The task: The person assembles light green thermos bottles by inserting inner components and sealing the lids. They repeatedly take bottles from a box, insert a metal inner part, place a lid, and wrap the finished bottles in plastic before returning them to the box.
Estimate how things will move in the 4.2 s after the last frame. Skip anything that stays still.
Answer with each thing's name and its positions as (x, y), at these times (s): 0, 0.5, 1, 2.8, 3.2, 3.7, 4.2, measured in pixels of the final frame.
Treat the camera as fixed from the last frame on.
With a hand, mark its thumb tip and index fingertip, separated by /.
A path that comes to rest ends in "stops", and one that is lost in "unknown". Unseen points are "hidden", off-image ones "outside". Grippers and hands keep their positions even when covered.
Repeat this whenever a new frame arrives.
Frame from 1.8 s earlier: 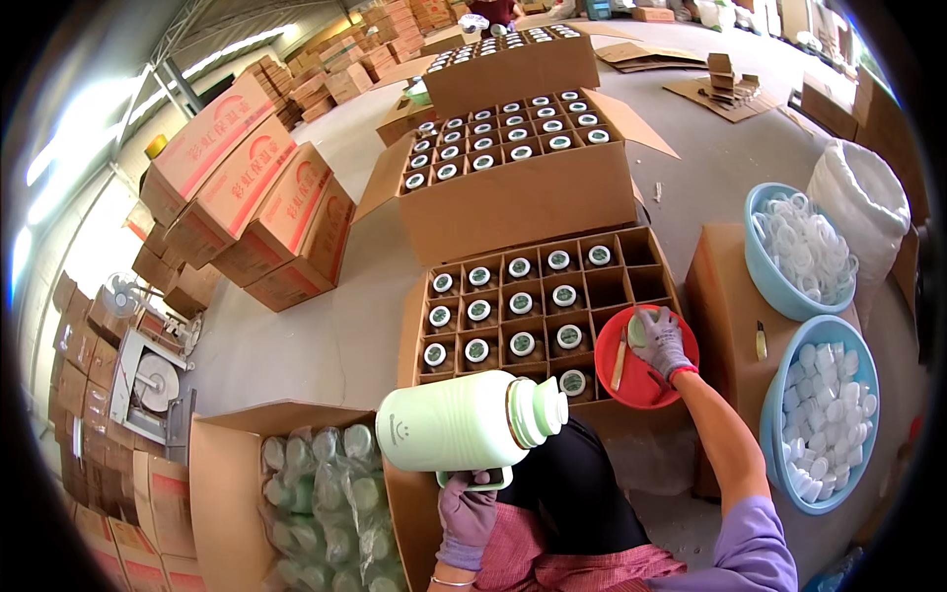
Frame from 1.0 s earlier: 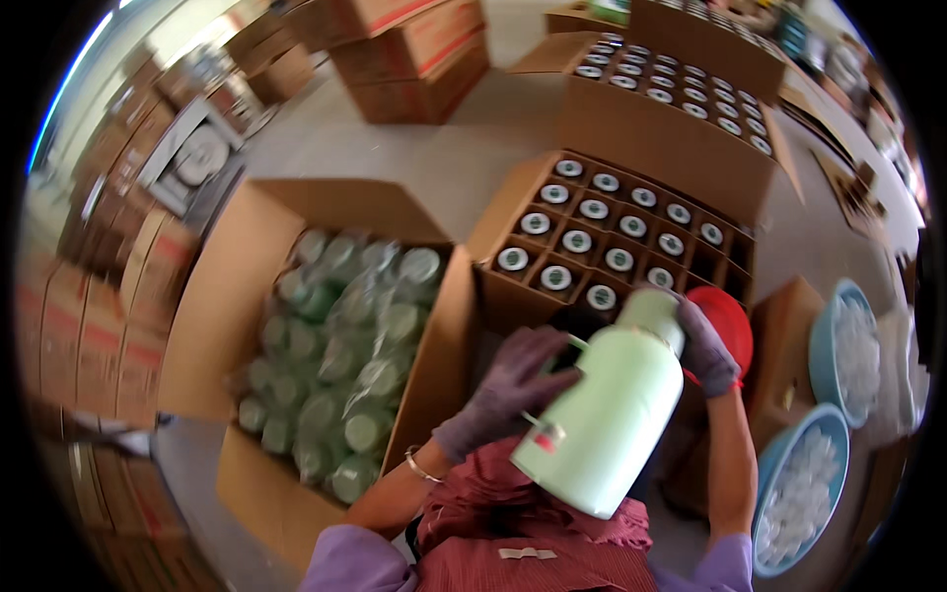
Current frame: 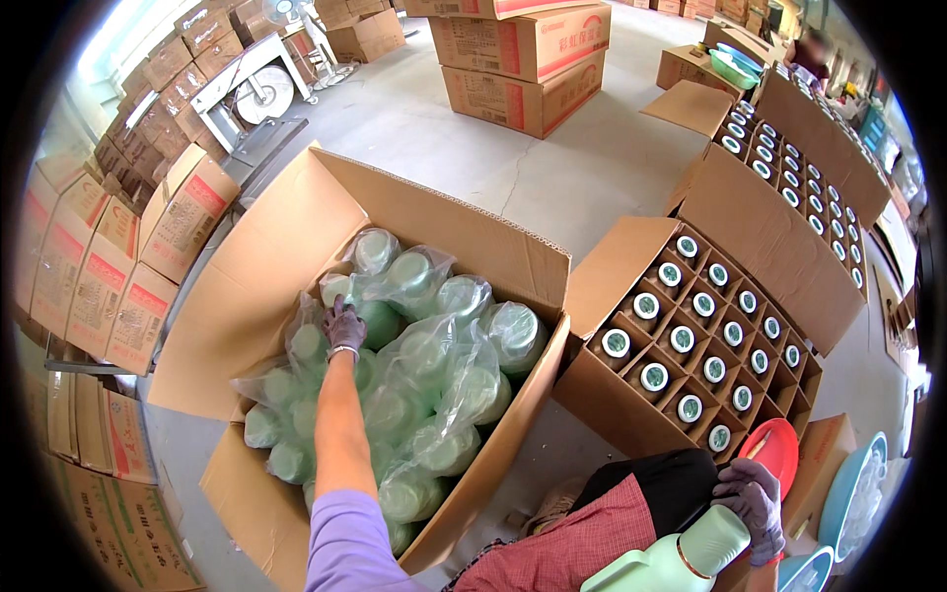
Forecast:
light green thermos with handle: (656, 574) (637, 586) (637, 586) (502, 541) (352, 311) (386, 335) (386, 335)
light green cup lid: (337, 290) (337, 290) (337, 290) (337, 290) (337, 290) (337, 290) (354, 303)
clear plastic bag: (343, 296) (344, 267) (678, 342) (469, 521) (339, 316) (383, 329) (383, 329)
left hand: (362, 318)/(355, 306) (249, 315)/(292, 266) (743, 344)/(736, 243) (452, 542)/(468, 518) (371, 351)/(367, 340) (368, 319)/(364, 320) (338, 317)/(340, 314)
right hand: (752, 482)/(736, 464) (702, 445)/(708, 401) (710, 365)/(707, 339) (594, 568)/(589, 549) (485, 389)/(483, 347) (506, 381)/(509, 344) (508, 383)/(510, 351)

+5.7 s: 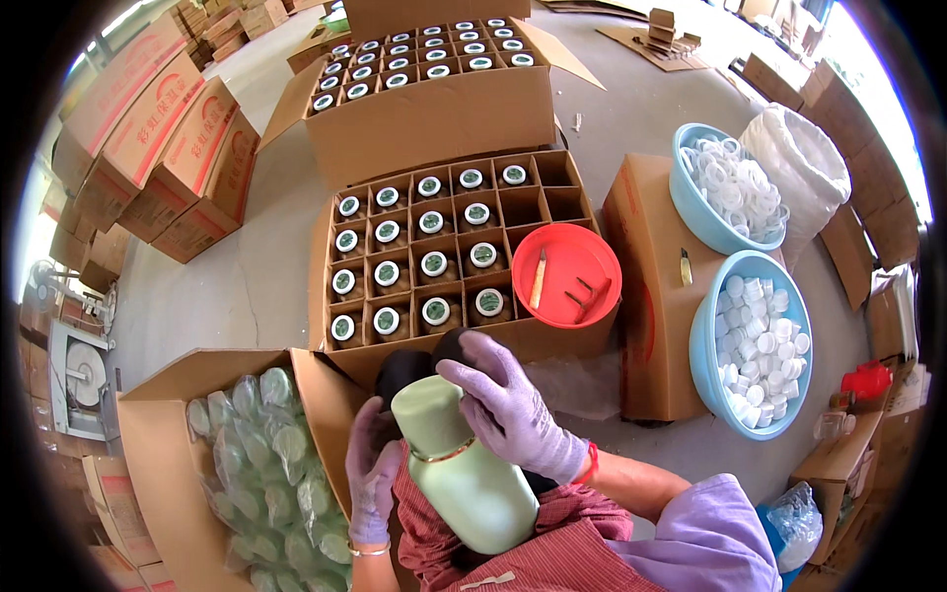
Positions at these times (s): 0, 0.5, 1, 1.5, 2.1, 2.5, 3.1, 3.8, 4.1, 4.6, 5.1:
light green thermos with handle: (473, 493) (480, 474) (475, 472) (343, 392) (376, 418) (375, 419) (376, 421) (368, 419) (363, 417) (342, 411) (341, 406)
light green cup lid: (432, 414) (566, 258) (583, 258) stops
wooden-handled trimming knife: (539, 280) (539, 280) hidden hidden hidden (537, 526) (485, 531) (487, 561) (534, 464) (576, 348) (470, 546)
left hand: (399, 445)/(384, 401) (447, 432)/(422, 397) (439, 466)/(434, 416) (418, 446)/(387, 404) (446, 462)/(427, 455) (437, 462)/(413, 457) (437, 486)/(394, 459) (426, 480)/(384, 463) (416, 460)/(375, 452) (397, 447)/(322, 426) (408, 445)/(358, 454)
right hand: (451, 416)/(441, 367) (555, 271)/(575, 255) (535, 275)/(545, 260) (495, 435)/(479, 425) (475, 483)/(484, 476) (464, 483)/(475, 504) (432, 502)/(422, 521) (416, 505)/(415, 507) (445, 495)/(440, 476) (526, 305)/(526, 313) (419, 512)/(419, 523)

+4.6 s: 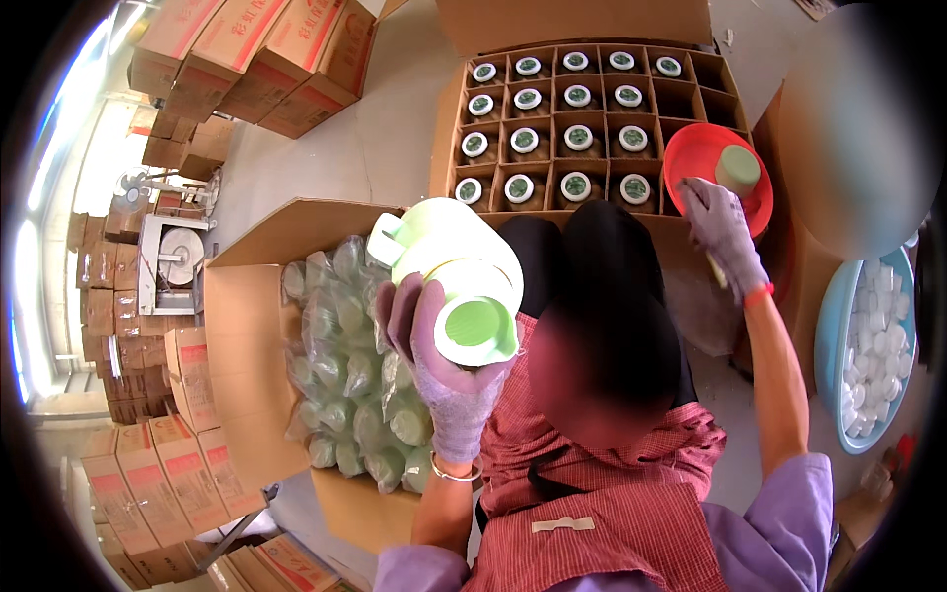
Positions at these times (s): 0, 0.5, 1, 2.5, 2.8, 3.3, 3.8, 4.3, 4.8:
light green thermos with handle: (459, 266) (458, 257) (470, 253) (573, 380) (573, 379) (576, 398) (555, 369) (579, 330) (578, 283)
wooden-handled trimming knife: (716, 266) (555, 462) (533, 452) (723, 197) stops
light green threaded base cap: hidden hidden hidden (574, 315) (574, 315) (547, 287) (521, 200) (581, 172) (581, 172)
left hand: (512, 325)/(429, 283) (527, 323)/(466, 322) (532, 318)/(449, 316) (444, 333)/(486, 320) (446, 334)/(494, 336) (544, 369)/(530, 236) (537, 275)/(528, 211) (565, 302)/(577, 244) (578, 271)/(587, 220)
right hand: (682, 197)/(679, 207) (520, 409)/(514, 422) (505, 390)/(500, 423) (664, 295)/(656, 285) (645, 311)/(636, 284) (540, 340)/(551, 197) (532, 195)/(529, 162) (635, 85)/(642, 78) (674, 75)/(674, 53)

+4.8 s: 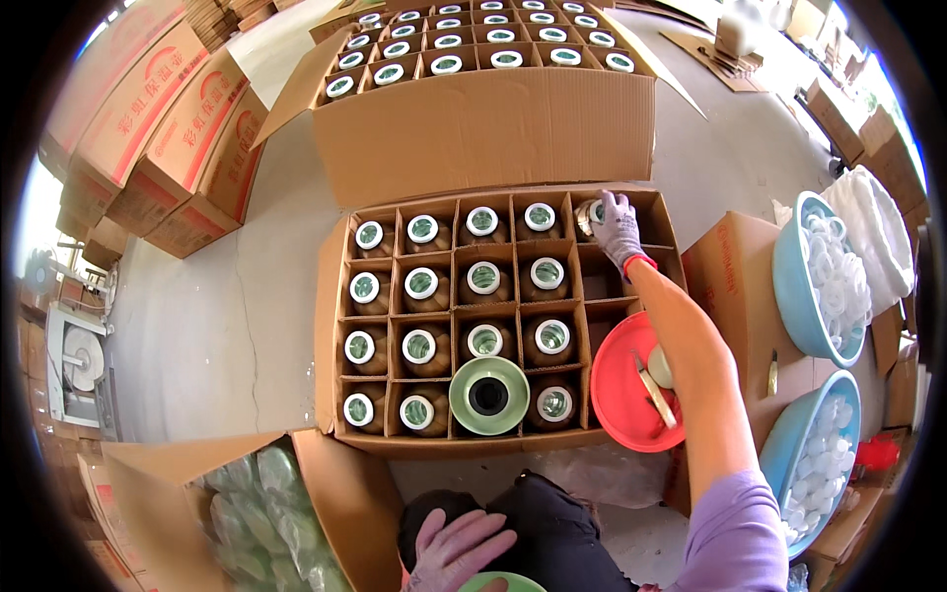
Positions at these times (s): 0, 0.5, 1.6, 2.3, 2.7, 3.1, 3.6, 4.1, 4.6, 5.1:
light green thermos with handle: (503, 585) outside outside outside outside outside outside outside outside outside
light green threaded base cap: (488, 395) (488, 395) (488, 395) (488, 395) (488, 395) (483, 385) (471, 590) outside outside outside
shiny silver thermos liner: (593, 216) (516, 378) hidden outside outside outside outside outside hidden hidden
left hand: (503, 586)/(508, 534) (460, 525)/(385, 444) outside/(376, 589) outside/(392, 574) outside outside/(467, 569) outside/(462, 551) outside outside outside
right hand: (596, 219)/(600, 192) (621, 324)/(588, 318) outside outside outside (491, 394)/(454, 380) (491, 540)/(444, 535) outside (513, 561)/(497, 541) outside

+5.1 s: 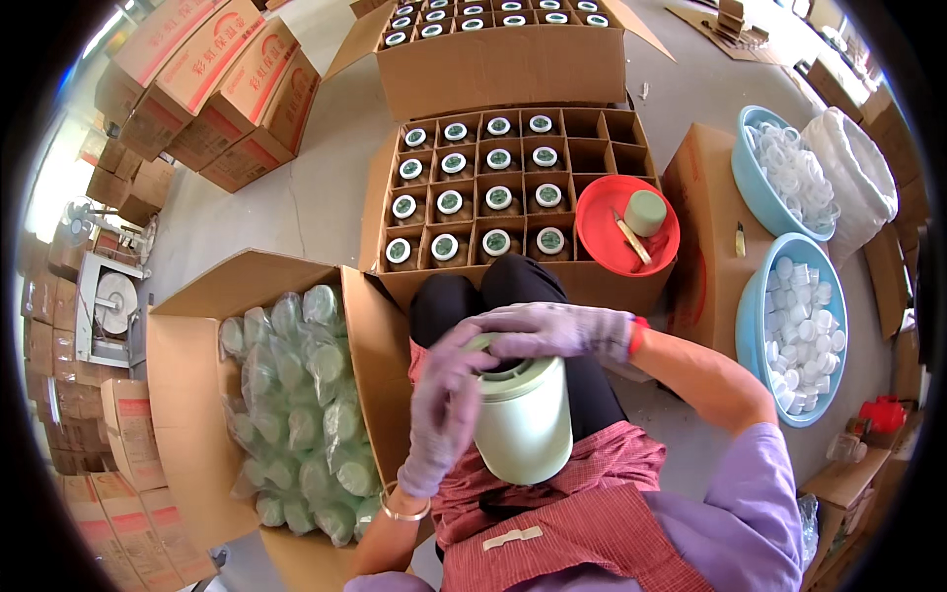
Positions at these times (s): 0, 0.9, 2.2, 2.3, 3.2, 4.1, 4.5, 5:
light green thermos with handle: (522, 414) (556, 383) (539, 340) (532, 342) (432, 362) (435, 362) (447, 353) (443, 370)
wooden-handled trimming knife: (632, 240) (632, 240) (632, 240) (632, 240) (622, 234) (602, 234) stops
light green threaded base cap: (506, 366) (643, 363) hidden hidden (473, 336) (470, 333) (485, 328) (492, 368)
red two-pronged wrench: hidden hidden hidden hidden hidden hidden (634, 237) (548, 345)
left hand: (480, 381)/(475, 350) (508, 375)/(515, 347) (490, 330)/(489, 311) (484, 330)/(480, 310) (358, 342)/(360, 333) (370, 344)/(375, 327) (377, 348)/(379, 323) (417, 339)/(420, 321)
right hand: (497, 356)/(469, 329) (631, 344)/(624, 301) (610, 315)/(578, 269) (598, 319)/(577, 265) (621, 252)/(631, 244) (622, 252)/(625, 246) (622, 248)/(623, 242) (541, 376)/(537, 365)

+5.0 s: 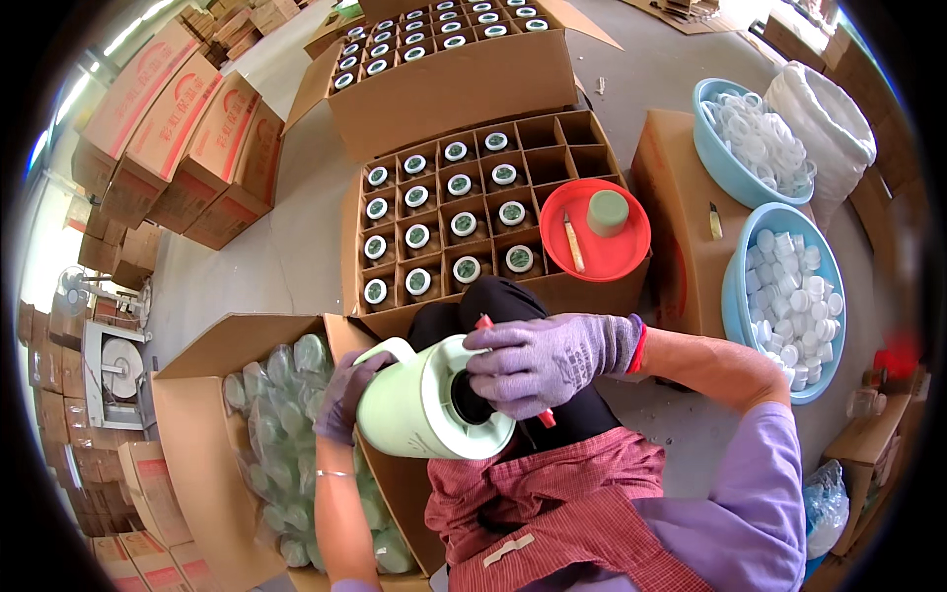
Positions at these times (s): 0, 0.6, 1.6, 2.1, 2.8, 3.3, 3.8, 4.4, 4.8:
light green thermos with handle: (426, 403) (463, 432) (402, 334) (411, 340) (384, 326) (406, 393) (510, 445) (497, 441) (501, 445)
light green cup lid: (607, 212) (607, 212) (607, 212) (607, 212) (567, 196) (446, 267) (487, 370) (476, 366) (475, 367)
clear plastic bag: hidden hidden hidden hidden hidden hidden (298, 366) (314, 364) (273, 317)
light green threaded base cap: (469, 397) (491, 380) hidden hidden hidden (361, 466) hidden hidden hidden
red two-pronged wrench: (515, 370) (563, 333) (607, 252) stops
white plastic stopper: hidden hidden (756, 223) (507, 319) (472, 300) hidden hidden hidden hidden
left hand: (395, 377)/(396, 360) (398, 414)/(391, 395) (383, 395)/(393, 381) (443, 410)/(436, 385) (394, 384)/(399, 364) (411, 400)/(393, 371) (375, 424)/(362, 403) (317, 365)/(318, 367) (194, 313)/(201, 289)
right hand: (511, 401)/(505, 391) (543, 336)/(552, 321) (740, 239)/(754, 221) (475, 354)/(503, 267) (566, 222)/(574, 170) (470, 268)/(434, 264) (482, 374)/(450, 358) (452, 349)/(439, 340) (379, 331)/(336, 296)

